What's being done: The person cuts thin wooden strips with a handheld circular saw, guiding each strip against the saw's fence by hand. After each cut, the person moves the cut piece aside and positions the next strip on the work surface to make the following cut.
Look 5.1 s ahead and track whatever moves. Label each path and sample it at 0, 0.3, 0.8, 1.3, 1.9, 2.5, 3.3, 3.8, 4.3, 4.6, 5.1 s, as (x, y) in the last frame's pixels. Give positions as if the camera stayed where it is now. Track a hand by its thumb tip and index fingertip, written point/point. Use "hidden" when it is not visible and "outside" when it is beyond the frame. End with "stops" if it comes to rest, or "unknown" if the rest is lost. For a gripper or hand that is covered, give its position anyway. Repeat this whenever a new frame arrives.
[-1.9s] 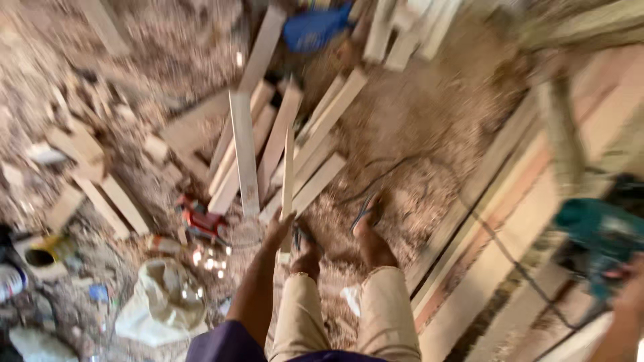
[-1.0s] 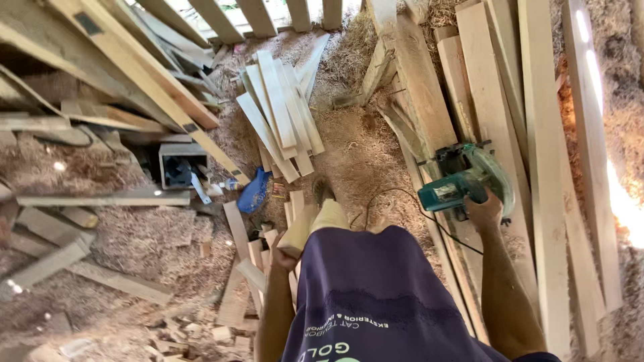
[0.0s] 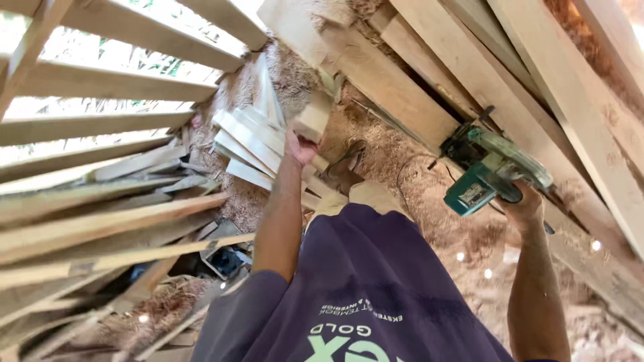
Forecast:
teal handheld circular saw: (493, 169) (491, 174) (491, 179) (488, 180) (474, 207) (414, 167) (349, 145) (346, 148) (340, 145) (334, 141) (321, 141)
short pale wooden strip: (313, 117) (320, 94) (322, 87) (327, 89) (329, 89) (329, 87) (316, 89) (316, 89) hidden hidden hidden
left hand: (292, 108)/(311, 105) (305, 75)/(321, 86) (308, 66)/(322, 72) (325, 68)/(309, 78) (333, 60)/(324, 74) (333, 57)/(330, 70) (314, 122)/(314, 135) (310, 125)/(307, 137) (303, 123)/(300, 133) (297, 121)/(295, 131) (282, 124)/(280, 133)
right hand: (492, 190)/(502, 178) (492, 195)/(500, 181) (490, 196)/(498, 187) (484, 211)/(484, 191) (470, 233)/(476, 224) (398, 198)/(410, 192) (339, 173)/(344, 154) (337, 174)/(340, 156) (333, 168)/(336, 153) (326, 172)/(330, 157) (314, 175)/(317, 157)

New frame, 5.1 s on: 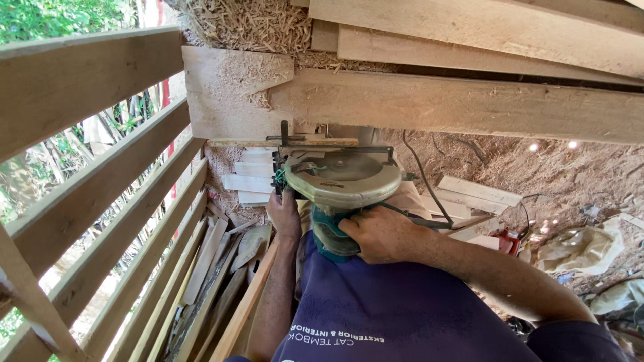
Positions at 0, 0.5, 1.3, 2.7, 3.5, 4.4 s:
teal handheld circular saw: (338, 189) (325, 189) (254, 186) (454, 197) (372, 183) (344, 189)
left hand: (287, 188)/(291, 195) (276, 187)/(281, 197) (216, 181)/(218, 185) (296, 146)/(291, 124) (318, 177)/(319, 183) (291, 191)/(296, 199)
right hand: (360, 250)/(350, 229) (346, 244)/(336, 230) (277, 238)/(267, 226) (448, 243)/(451, 221) (390, 236)/(382, 215) (369, 248)/(356, 226)

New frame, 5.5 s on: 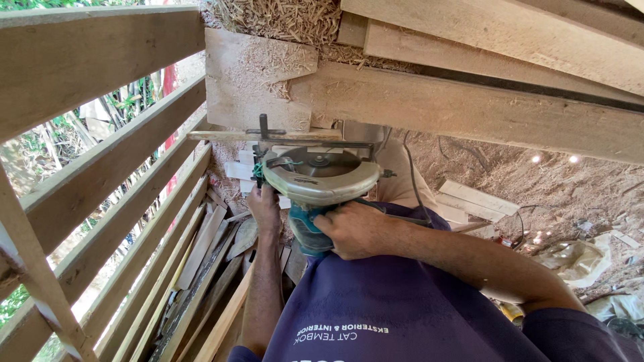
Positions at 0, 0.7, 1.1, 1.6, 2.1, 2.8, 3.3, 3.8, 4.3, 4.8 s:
teal handheld circular saw: (317, 187) (352, 194) (558, 221) (567, 215) (577, 212) (576, 224) (554, 219) (398, 182) (385, 184) (363, 184)
short pale wooden strip: hidden hidden (318, 138) (253, 216) (327, 209) (325, 125) (318, 127) (314, 135) (314, 135) hidden
left hand: (268, 180)/(274, 188) (263, 185)/(265, 169) (326, 150)/(313, 129) (224, 195)/(238, 185) (332, 230)/(339, 229) (319, 111)/(323, 116) (304, 107)/(318, 112) (336, 170)/(332, 165) (330, 174)/(329, 178) (309, 176)/(310, 181)
right hand: (339, 242)/(327, 226) (379, 253)/(368, 235) (543, 261)/(556, 245) (561, 255)/(572, 242) (573, 253)/(580, 242) (568, 266)/(579, 258) (544, 261)/(556, 247) (408, 236)/(407, 219) (401, 240)/(391, 215) (381, 240)/(373, 220)

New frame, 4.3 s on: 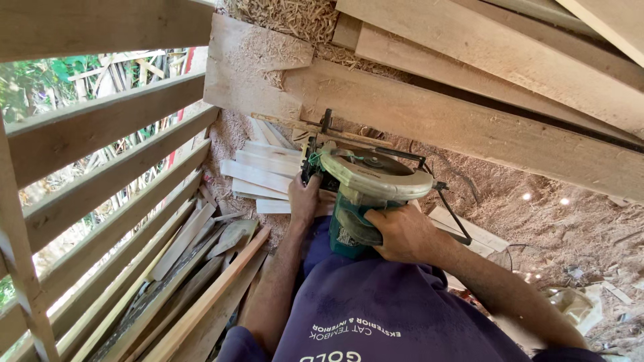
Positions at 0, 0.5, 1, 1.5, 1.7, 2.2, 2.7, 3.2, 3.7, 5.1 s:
teal handheld circular saw: (367, 189) (346, 186) (332, 188) (321, 187) (315, 185) (263, 172) (376, 206) (491, 244) (441, 215) (347, 187)
short pale wooden strip: (303, 135) hidden hidden hidden hidden hidden hidden (320, 140) (315, 134) hidden
left hand: (316, 175)/(316, 180) (297, 175)/(297, 181) (285, 181)/(286, 186) (275, 176)/(277, 183) (271, 173)/(273, 181) (225, 156)/(229, 161) (262, 162)/(276, 165) (308, 150)/(311, 138) (301, 135)/(316, 115) (298, 177)/(296, 192)
right hand: (376, 243)/(368, 217) (356, 241)/(349, 219) (342, 245)/(338, 225) (333, 245)/(326, 225) (326, 241)/(320, 224) (273, 220)/(267, 207) (378, 264)/(377, 242) (479, 284)/(490, 266) (429, 266)/(432, 248) (354, 241)/(354, 220)

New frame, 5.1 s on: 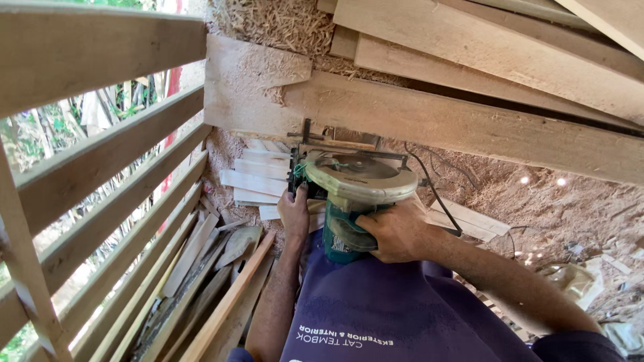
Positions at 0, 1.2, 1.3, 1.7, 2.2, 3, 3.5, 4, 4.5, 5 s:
teal handheld circular saw: (353, 191) (317, 192) (312, 190) (263, 182) (419, 197) (547, 176) (520, 147) (538, 137) (590, 173) (587, 119)
short pale wooden strip: hidden hidden hidden hidden (313, 143) (298, 148) (303, 178) (280, 180) stops
left hand: (302, 185)/(302, 199) (270, 186)/(273, 202) (266, 184)/(270, 199) (220, 171)/(230, 182) (286, 156)/(301, 160) (345, 228)/(316, 224) (349, 245)/(325, 248) (328, 250)/(324, 252) (446, 266)/(445, 263) (510, 263)/(508, 257)
right hand: (366, 246)/(365, 225) (336, 248)/(328, 234) (330, 248)/(322, 231) (273, 235)/(268, 222) (418, 256)/(419, 233) (562, 213)/(570, 194) (544, 180)/(546, 158) (558, 154)/(563, 141) (619, 170)/(618, 170) (608, 123)/(603, 117)

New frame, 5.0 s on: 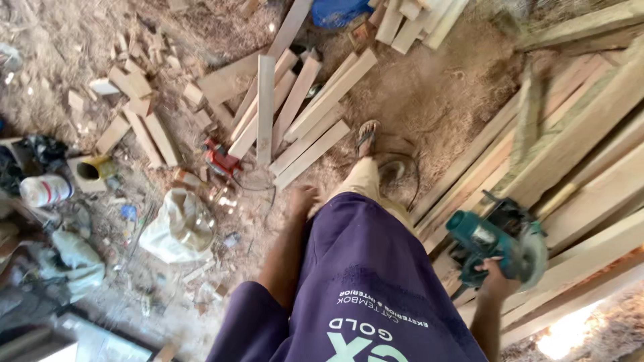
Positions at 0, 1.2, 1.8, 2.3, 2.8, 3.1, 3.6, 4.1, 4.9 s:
teal handheld circular saw: (498, 243) hidden (499, 250) (492, 255) (479, 265) (472, 270) (456, 269) (451, 267) (447, 268)
short pale wooden strip: (335, 94) (335, 94) (306, 152) (297, 147) (467, 33) (559, 11) (583, 30) (563, 37) (586, 39)
left hand: (319, 184)/(318, 185) (313, 144)/(311, 135) (295, 153)/(291, 149) (303, 141)/(291, 145) (479, 36)/(460, 24) outside outside outside/(640, 4) outside

